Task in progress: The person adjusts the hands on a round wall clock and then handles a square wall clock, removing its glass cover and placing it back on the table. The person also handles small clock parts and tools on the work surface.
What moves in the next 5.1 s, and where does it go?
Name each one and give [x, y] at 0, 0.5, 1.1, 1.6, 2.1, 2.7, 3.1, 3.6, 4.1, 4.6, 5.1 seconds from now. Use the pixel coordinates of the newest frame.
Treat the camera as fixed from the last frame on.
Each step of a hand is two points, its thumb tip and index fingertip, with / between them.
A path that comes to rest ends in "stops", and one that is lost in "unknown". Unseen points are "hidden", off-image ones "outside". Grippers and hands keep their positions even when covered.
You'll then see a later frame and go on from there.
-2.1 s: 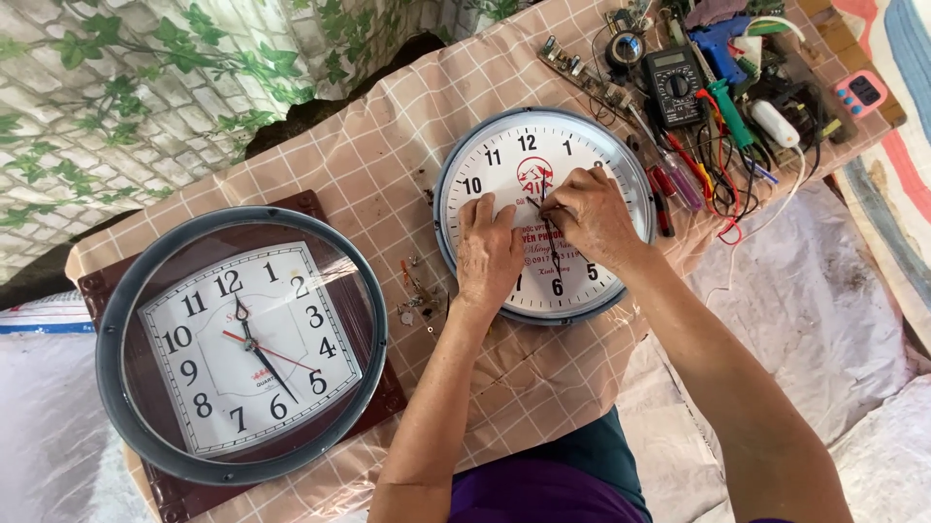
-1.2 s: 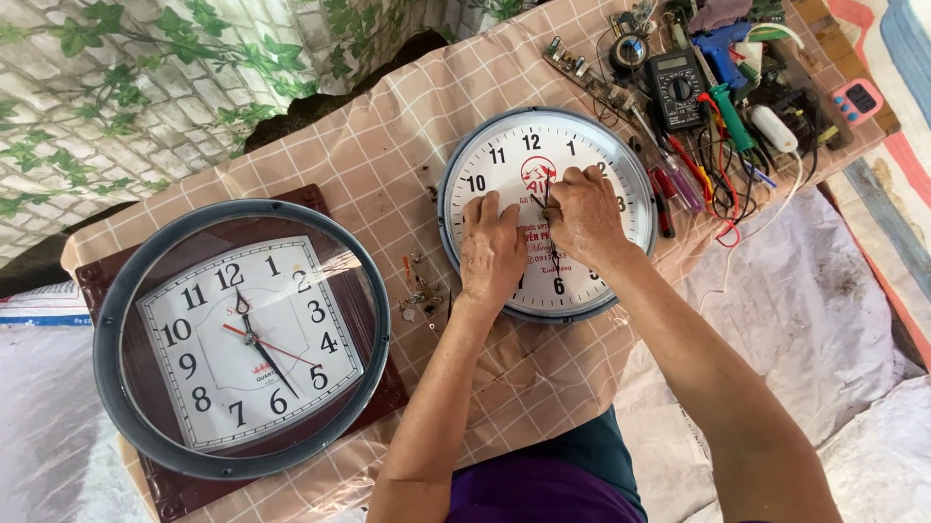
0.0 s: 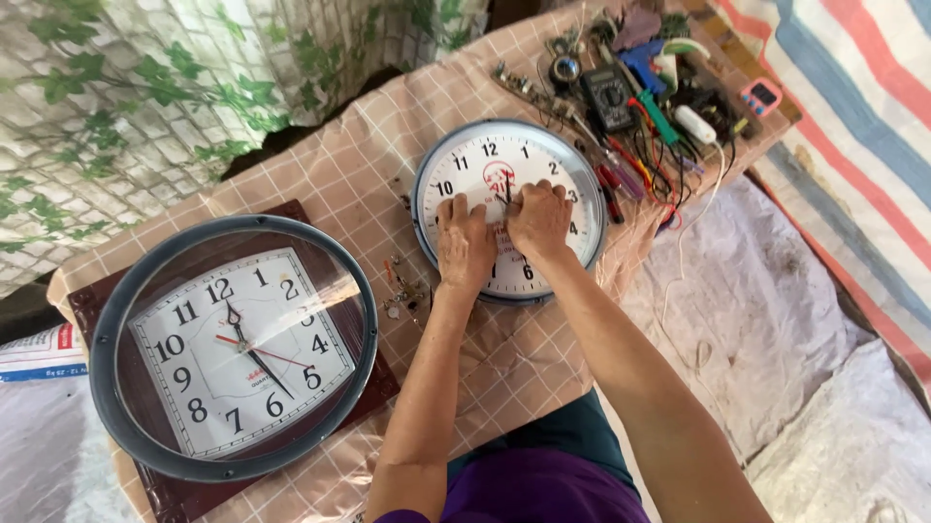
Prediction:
thin clock second hand: [506, 203] [520, 223] [523, 217] [514, 208] [507, 204] [508, 205] [509, 204] [517, 207] [510, 201] stops
left hand: [484, 227]/[482, 215] [521, 233]/[484, 204] [517, 236]/[482, 205] [514, 239]/[482, 204] [513, 238]/[481, 205] [509, 241]/[482, 204] [510, 241]/[483, 205] [516, 239]/[483, 205] stops
right hand: [515, 207]/[517, 209] [545, 241]/[543, 230] [551, 228]/[548, 222] [529, 208]/[524, 207] [519, 206]/[515, 205] [513, 207]/[517, 204] [512, 206]/[516, 204] [532, 198]/[524, 198] [534, 191]/[521, 202] [527, 189]/[519, 198] [538, 192]/[523, 198]

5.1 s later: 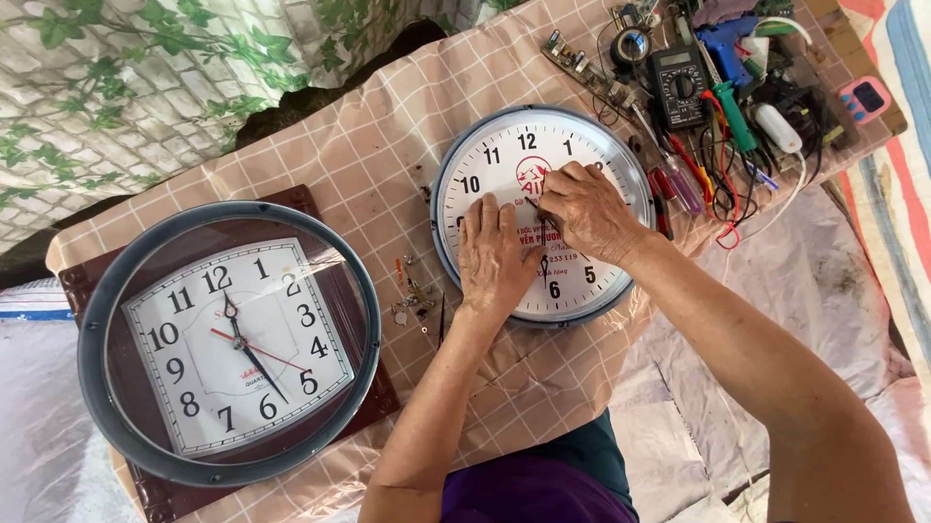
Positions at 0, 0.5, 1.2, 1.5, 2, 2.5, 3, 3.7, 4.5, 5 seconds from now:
thin clock second hand: [543, 212] [553, 230] [558, 244] [556, 247] [553, 250] [545, 252] [538, 254] [523, 249] [523, 255] [523, 261]
black clock minute hand: [544, 250] [544, 250] [539, 252] [535, 254] [529, 254] [519, 253] [513, 249] [507, 238] [506, 253] [506, 253]
left hand: [541, 253]/[509, 210] [540, 253]/[509, 210] [536, 254]/[508, 211] [525, 244]/[506, 209] [474, 214]/[454, 185] [478, 219]/[456, 186] [480, 220]/[455, 188] [480, 222]/[454, 188] [511, 242]/[461, 190] [503, 241]/[456, 189]
right hand: [571, 207]/[553, 212] [568, 209]/[554, 215] [554, 214]/[556, 216] [551, 215]/[552, 218] [554, 216]/[547, 216] [551, 219]/[546, 218] [551, 221]/[549, 220] [545, 221]/[546, 221] [540, 226]/[544, 216] [536, 222]/[542, 214]

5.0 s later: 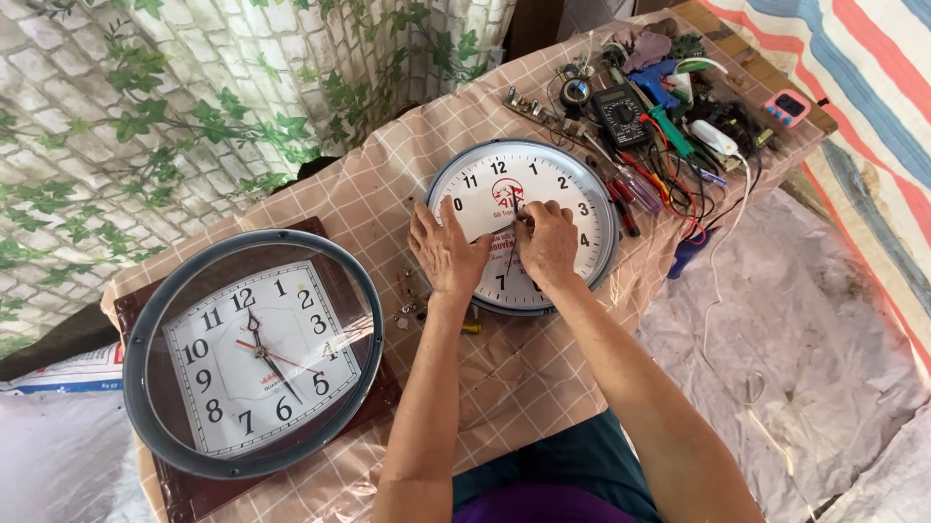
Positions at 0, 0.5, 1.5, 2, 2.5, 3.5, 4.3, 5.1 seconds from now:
gray-blue clock rim ring: [253, 353] [253, 353] [253, 353] [253, 353] [253, 353] [269, 344] stops
left hand: [491, 241]/[445, 200] [492, 240]/[445, 199] [440, 222]/[431, 207] [431, 226]/[419, 205] [424, 259]/[401, 230] [162, 419]/[121, 412] [181, 393]/[150, 399] [192, 383]/[150, 382]
right hand: [518, 225]/[522, 217] [513, 237]/[525, 219] [595, 298]/[620, 279] [588, 315]/[611, 281] [582, 315]/[599, 278] [551, 347]/[554, 330] [372, 332]/[374, 286] [379, 329]/[369, 288]

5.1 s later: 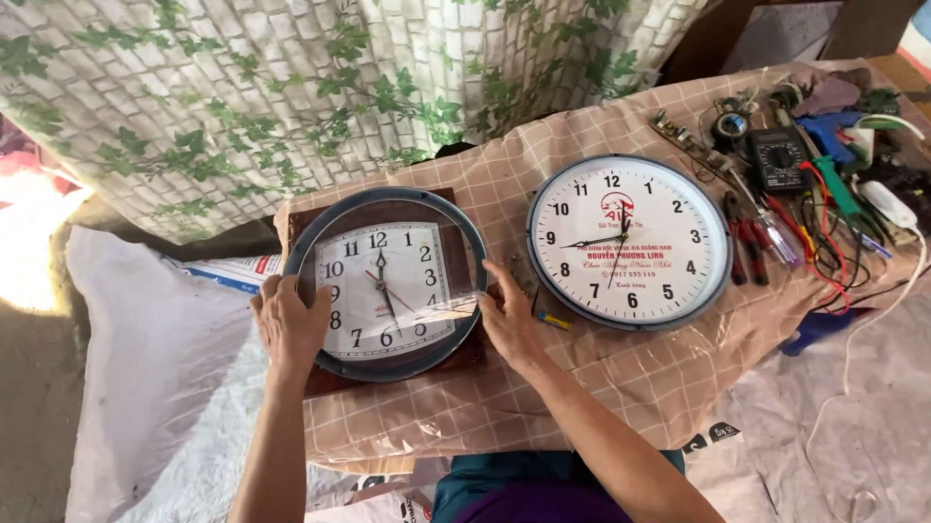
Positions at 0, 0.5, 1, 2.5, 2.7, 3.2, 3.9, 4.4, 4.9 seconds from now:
gray-blue clock rim ring: [386, 283] [385, 284] [387, 291] [559, 362] [558, 366] [558, 386] [503, 341] [413, 276] [405, 284]
clear round glass cover: [386, 282] [386, 282] [386, 289] [552, 359] [550, 365] [537, 407] [473, 386] [386, 368] [395, 357]
left hand: [327, 291]/[298, 280] [293, 283]/[285, 268] [308, 285]/[292, 273] [460, 373]/[427, 314] [454, 369]/[416, 318] [428, 392]/[388, 338] [381, 404]/[394, 374] [277, 417]/[283, 386] [309, 406]/[312, 375]
right hand: [482, 292]/[483, 255] [482, 285]/[492, 260] [478, 285]/[486, 266] [667, 416]/[655, 372] [671, 420]/[656, 386] [660, 423]/[635, 423] [615, 340]/[583, 323] [510, 261]/[486, 259] [481, 272]/[503, 256]

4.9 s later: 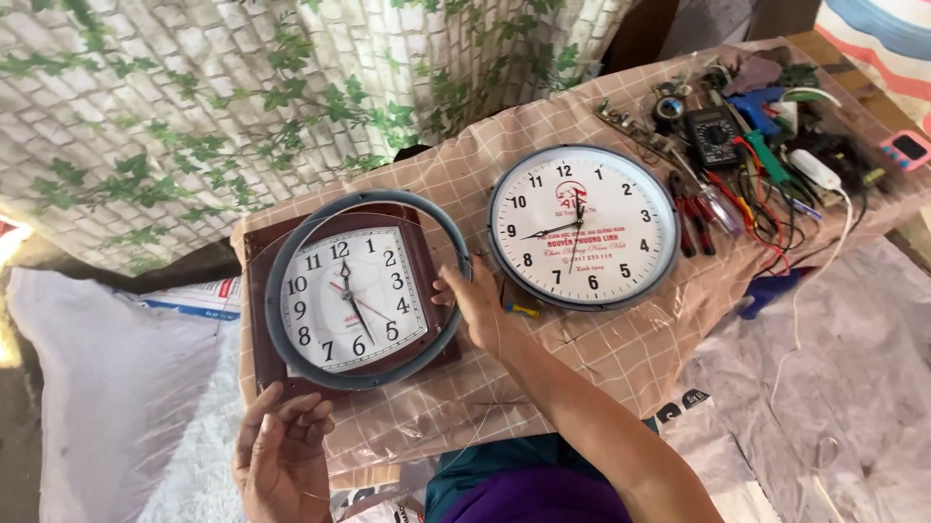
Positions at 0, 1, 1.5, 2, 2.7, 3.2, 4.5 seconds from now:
clear round glass cover: [364, 363] [482, 347] [613, 370] [656, 357] [620, 289] [590, 239] [583, 230]
left hand: [276, 421]/[278, 390] [406, 366]/[412, 339] [502, 335]/[502, 300] [647, 386]/[604, 286] [551, 307]/[539, 253] [527, 261]/[505, 231] [519, 246]/[492, 222]
right hand: [442, 269]/[463, 252] [591, 335]/[551, 311] [751, 418]/[726, 382] [669, 403]/[677, 382] [679, 352]/[718, 292] [667, 278]/[672, 258] [642, 267]/[677, 241]

